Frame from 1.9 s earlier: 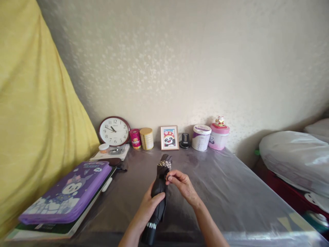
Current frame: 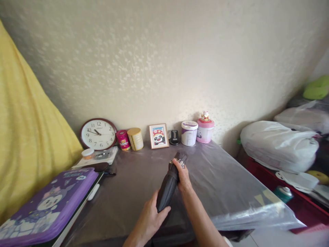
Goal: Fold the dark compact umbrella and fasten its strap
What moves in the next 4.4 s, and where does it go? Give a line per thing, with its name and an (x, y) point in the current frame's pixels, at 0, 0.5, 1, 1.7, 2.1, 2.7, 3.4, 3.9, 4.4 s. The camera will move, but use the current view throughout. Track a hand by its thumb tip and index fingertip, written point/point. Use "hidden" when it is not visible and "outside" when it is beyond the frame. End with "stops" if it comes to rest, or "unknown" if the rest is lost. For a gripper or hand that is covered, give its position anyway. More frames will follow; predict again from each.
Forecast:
dark compact umbrella: (170, 184) (170, 180) (173, 182) (169, 186) (170, 183) (161, 180) (160, 180) (153, 176) (164, 180)
right hand: (175, 160)/(175, 162) (175, 160)/(180, 158) (185, 157)/(183, 160) (184, 155)/(178, 160) (180, 158)/(177, 161) (169, 171)/(165, 166) (168, 169)/(165, 170) (174, 163)/(174, 162) (173, 161)/(172, 162)

